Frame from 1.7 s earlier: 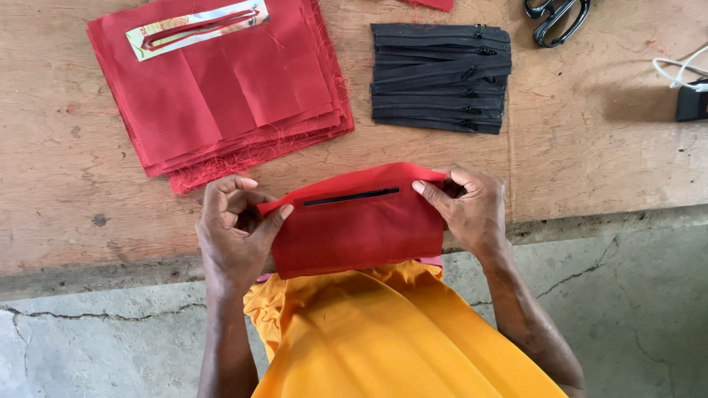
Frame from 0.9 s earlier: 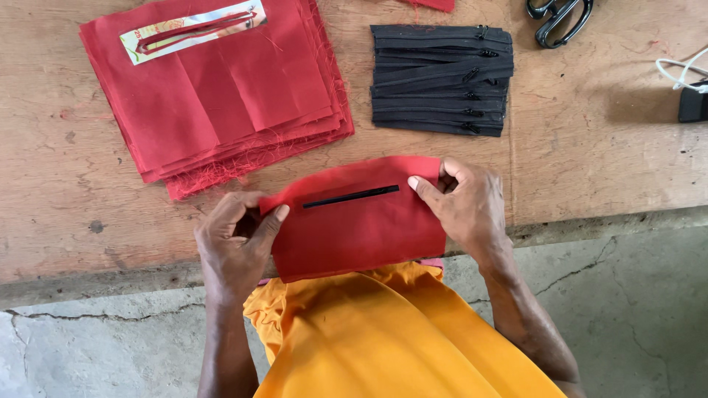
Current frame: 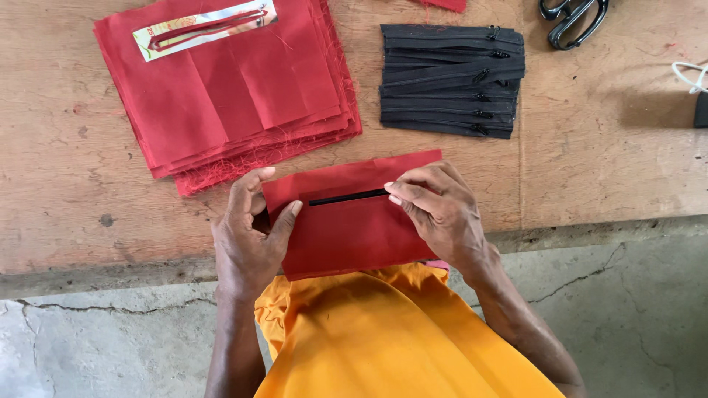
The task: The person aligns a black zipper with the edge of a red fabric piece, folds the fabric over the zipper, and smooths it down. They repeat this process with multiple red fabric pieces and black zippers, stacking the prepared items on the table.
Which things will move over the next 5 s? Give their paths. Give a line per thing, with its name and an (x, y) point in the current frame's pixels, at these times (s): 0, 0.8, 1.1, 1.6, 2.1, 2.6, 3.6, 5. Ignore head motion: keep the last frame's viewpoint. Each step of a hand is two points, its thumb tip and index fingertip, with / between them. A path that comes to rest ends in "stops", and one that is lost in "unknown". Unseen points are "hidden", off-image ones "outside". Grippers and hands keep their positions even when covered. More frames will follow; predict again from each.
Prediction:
left hand: (297, 203)/(268, 170) (298, 207)/(266, 169) (298, 208)/(268, 167) (304, 217)/(262, 162) (305, 218)/(257, 160) (302, 217)/(255, 159) (300, 209)/(259, 166) (324, 214)/(342, 192)
right hand: (393, 196)/(387, 185) (385, 196)/(383, 191) (381, 198)/(378, 190) (380, 201)/(374, 189) (381, 198)/(374, 188) (353, 201)/(351, 193) (356, 202)/(356, 193) (364, 197)/(356, 187)

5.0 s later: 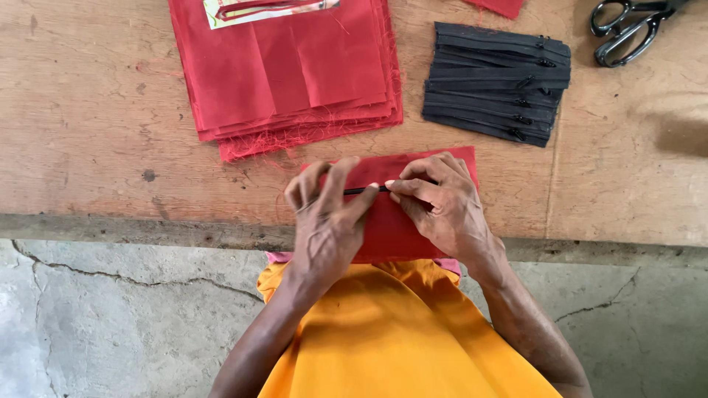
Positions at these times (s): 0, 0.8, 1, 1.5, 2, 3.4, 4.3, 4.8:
red fabric panel with slit: (387, 210) (407, 214) (412, 214) (451, 223) (440, 231) (520, 188) outside outside
black zipper: (383, 188) (406, 195) (410, 193) (457, 198) (464, 213) (539, 150) outside outside
left hand: (353, 209)/(374, 188) (339, 205)/(342, 190) (352, 191)/(350, 170) (403, 189)/(400, 174) (419, 191)/(433, 148) (402, 131)/(393, 66) outside outside
right hand: (395, 196)/(390, 184) (451, 189)/(454, 178) (460, 186)/(463, 175) (456, 190)/(484, 134) (444, 198)/(442, 178) (525, 150)/(526, 138) outside outside

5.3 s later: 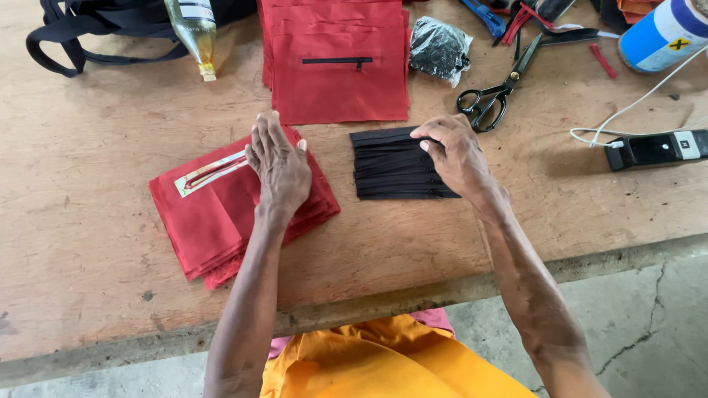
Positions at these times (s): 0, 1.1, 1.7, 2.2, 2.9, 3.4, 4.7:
black zipper: hidden hidden hidden (422, 187) (459, 131) (406, 148) (386, 254)
left hand: (303, 145)/(272, 112) (408, 195)/(407, 179) (411, 198)/(405, 185) (411, 197)/(405, 186) (422, 200)/(405, 182) (412, 175)/(398, 166) (367, 264)/(359, 263)
right hand: (420, 147)/(414, 135) (419, 193)/(417, 175) (414, 195)/(415, 183) (433, 185)/(435, 182) (488, 130)/(497, 121) (413, 160)/(411, 147) (410, 248)/(408, 236)

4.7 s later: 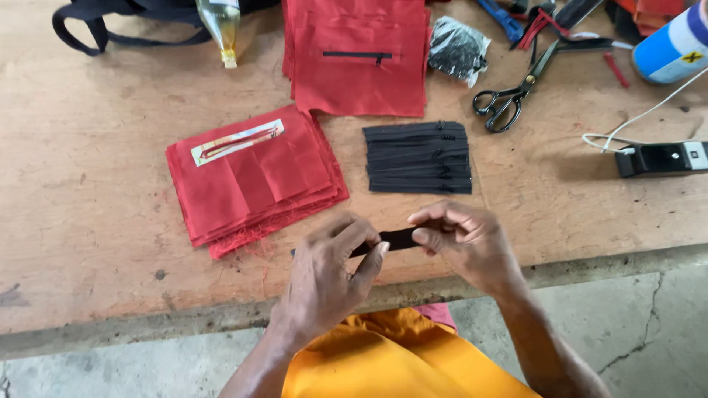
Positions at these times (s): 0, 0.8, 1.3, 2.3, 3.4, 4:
black zipper: (394, 240) (368, 258) (372, 258) (359, 261) (354, 268) (354, 268)
red fabric panel with slit: (252, 174) (252, 174) (252, 174) (252, 174) (236, 184) (229, 135)
left hand: (378, 249)/(370, 248) (369, 264)/(366, 250) (362, 265)/(363, 253) (320, 244)/(321, 235) (299, 190)/(297, 183) (216, 147)/(233, 147)
right hand: (418, 235)/(415, 223) (399, 254)/(405, 233) (403, 252)/(407, 233) (394, 226)/(392, 213) (301, 160)/(303, 163) (262, 199)/(254, 154)

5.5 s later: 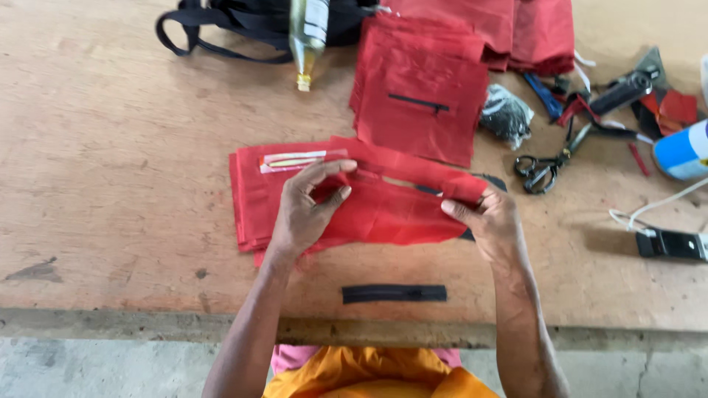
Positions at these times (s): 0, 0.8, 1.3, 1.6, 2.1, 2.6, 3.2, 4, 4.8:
red fabric panel with slit: (400, 201) (420, 233) (398, 317) (389, 303) (389, 304) (389, 305) (387, 308) (386, 304) (386, 302)
left hand: (348, 191)/(350, 166) (359, 224)/(360, 210) (344, 288)/(336, 272) (340, 293)/(332, 288) (330, 297)/(329, 290) (332, 300)/(328, 292) (332, 298)/(330, 293) (336, 296)/(328, 289) (335, 286)/(327, 280)
right hand: (446, 205)/(448, 188) (479, 222)/(481, 213) (453, 288)/(453, 282) (436, 291)/(440, 283) (434, 290)/(439, 283) (435, 292)/(438, 285) (434, 294)/(437, 287) (433, 293)/(437, 284) (432, 284)/(435, 277)

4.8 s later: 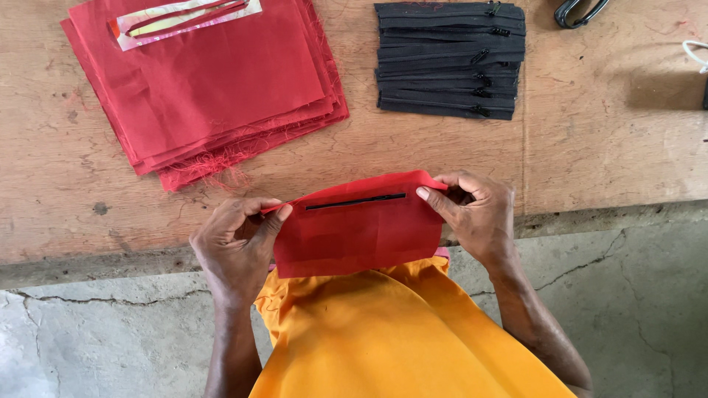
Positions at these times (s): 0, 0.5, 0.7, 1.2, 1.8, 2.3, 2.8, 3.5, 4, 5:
left hand: (286, 209)/(273, 203) (287, 211)/(273, 205) (288, 214)/(277, 209) (289, 212)/(264, 195) (290, 204)/(267, 186) (303, 212)/(272, 175) (304, 207)/(266, 162) (331, 198)/(305, 171) (338, 199)/(306, 150) (331, 202)/(339, 190)
right hand: (424, 193)/(430, 182) (422, 194)/(430, 183) (420, 195)/(429, 183) (415, 194)/(439, 172) (405, 199)/(408, 192) stops

